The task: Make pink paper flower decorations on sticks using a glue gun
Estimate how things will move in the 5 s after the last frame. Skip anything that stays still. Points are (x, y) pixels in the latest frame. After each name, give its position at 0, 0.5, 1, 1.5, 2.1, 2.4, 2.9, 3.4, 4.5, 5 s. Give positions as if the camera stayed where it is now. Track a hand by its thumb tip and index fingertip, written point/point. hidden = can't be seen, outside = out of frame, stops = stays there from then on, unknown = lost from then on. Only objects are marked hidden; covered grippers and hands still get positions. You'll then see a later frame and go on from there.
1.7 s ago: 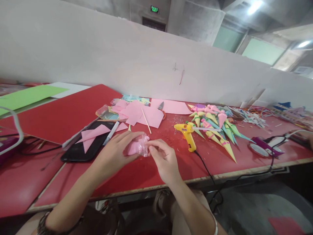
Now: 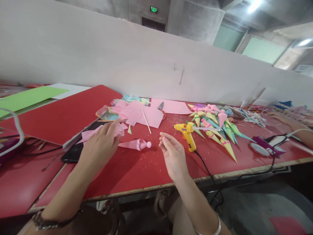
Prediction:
pink paper cone with decorated top: (134, 145) (136, 146) (132, 138) (140, 140) (149, 152) (149, 152) (149, 150) (149, 148) (141, 146) (134, 151)
left hand: (119, 134)/(122, 121) (135, 151)/(139, 142) (134, 138)/(135, 130) (139, 139)/(143, 131) (153, 150)/(152, 141) (153, 150)/(151, 140) (154, 151)/(152, 139) (153, 152)/(153, 139) (143, 150)/(140, 143) (123, 143)/(129, 133)
right hand: (163, 138)/(161, 134) (159, 140)/(157, 136) (159, 139)/(156, 141) (158, 142)/(160, 143) (157, 144)/(151, 138) (157, 143)/(152, 140) (155, 146)/(158, 135) (154, 145)/(158, 137) (156, 146)/(156, 137) (153, 151)/(151, 142)

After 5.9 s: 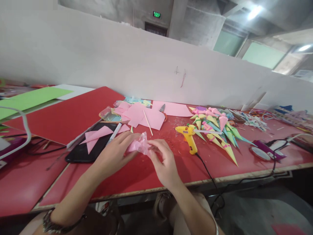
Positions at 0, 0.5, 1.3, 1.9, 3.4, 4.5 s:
pink paper cone with decorated top: (137, 152) (137, 152) (137, 152) (137, 152) (141, 145) (140, 149)
clear plastic bag of pink clay: (138, 146) (145, 153) (135, 143) (123, 142) stops
left hand: (136, 147)/(140, 138) (143, 154)/(147, 149) (134, 145)/(137, 135) (147, 153)/(150, 150) (145, 144)/(145, 146) (141, 137)/(147, 151)
right hand: (151, 151)/(146, 143) (144, 156)/(141, 153) (165, 140)/(161, 143) (156, 144)/(155, 145) (161, 142)/(157, 142) (157, 144)/(156, 142)

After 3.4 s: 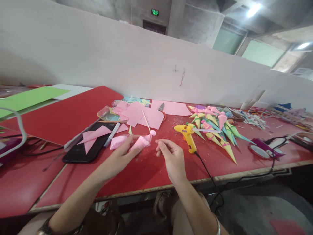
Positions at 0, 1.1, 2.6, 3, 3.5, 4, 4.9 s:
pink paper cone with decorated top: (139, 144) (138, 149) (145, 153) (142, 142) (139, 148) stops
clear plastic bag of pink clay: (120, 142) (120, 142) (120, 142) (120, 142) (120, 136) (118, 135) (127, 134)
left hand: (143, 144)/(144, 146) (139, 136)/(145, 150) (155, 148)/(149, 161) (146, 145)/(148, 138) (138, 144)/(136, 134) (122, 134)/(125, 127) (123, 139)/(127, 136)
right hand: (159, 142)/(155, 141) (155, 144)/(154, 141) (151, 148)/(153, 138) (155, 144)/(155, 136) (157, 145)/(159, 137) (155, 147)/(155, 141) (151, 149)/(150, 146)

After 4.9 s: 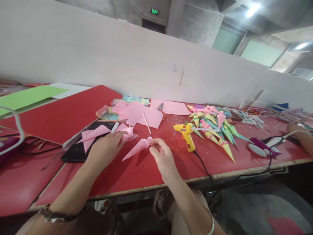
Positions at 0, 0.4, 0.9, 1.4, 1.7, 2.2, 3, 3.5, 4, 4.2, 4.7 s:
pink paper cone with decorated top: (138, 147) (138, 147) (138, 147) (138, 147) (138, 147) (138, 147) (138, 147) (147, 157) (143, 152) (141, 148) (146, 150)
clear plastic bag of pink clay: (126, 133) (132, 138) (135, 152) (141, 152) (141, 154) (142, 155) (124, 139) stops
left hand: (122, 139)/(127, 135) (126, 135)/(129, 137) (136, 142)/(139, 147) (144, 155)/(148, 141) (140, 154)/(147, 146) (144, 157)/(149, 148) (147, 153)/(148, 142) (151, 156)/(148, 142) (143, 156)/(143, 147) (143, 150)/(141, 142) (144, 144)/(145, 145)
right hand: (150, 148)/(149, 145) (153, 148)/(143, 140) (140, 155)/(139, 147) (149, 151)/(143, 151) (141, 154)/(137, 156) (145, 152)/(143, 155) (153, 145)/(154, 147) (153, 144)/(150, 146) (158, 141)/(155, 148) (154, 144)/(154, 144) (159, 141)/(157, 143)

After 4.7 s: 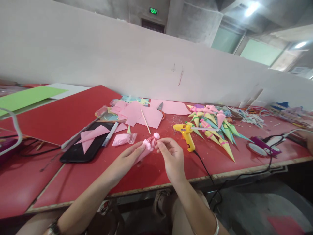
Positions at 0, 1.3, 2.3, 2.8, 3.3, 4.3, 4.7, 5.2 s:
pink paper cone with decorated top: (145, 150) (145, 151) (142, 145) (137, 149) stops
clear plastic bag of pink clay: (123, 139) (123, 139) (123, 139) (125, 139) (124, 144) (141, 154) (144, 156) (124, 133)
left hand: (143, 144)/(145, 146) (144, 144)/(149, 139) (140, 143)/(143, 136) (129, 143)/(130, 135) (123, 145)/(122, 144) (140, 157)/(147, 148) (144, 158)/(150, 148) (122, 140)/(124, 126)
right hand: (158, 141)/(156, 144) (151, 146)/(154, 139) (158, 141)/(156, 137) (158, 143)/(158, 138) (154, 147)/(153, 144) (143, 153)/(140, 152) (147, 152)/(145, 157) (166, 137)/(162, 142)

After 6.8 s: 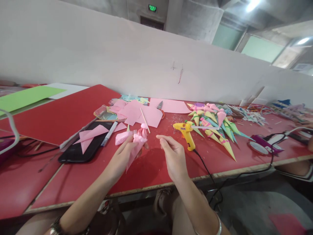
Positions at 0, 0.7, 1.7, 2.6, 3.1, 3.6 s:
pink paper cone with decorated top: (136, 146) (139, 150) (141, 157) (141, 147) (143, 148) (139, 147)
left hand: (139, 142)/(141, 141) (143, 139)/(146, 151) (147, 147)/(149, 149) (146, 149)/(142, 135) (146, 149)/(141, 132) (129, 144)/(131, 139)
right hand: (161, 139)/(158, 136) (154, 145)/(150, 141) (147, 153)/(152, 139) (158, 141)/(159, 138) (153, 147)/(155, 140) (153, 148)/(152, 142)

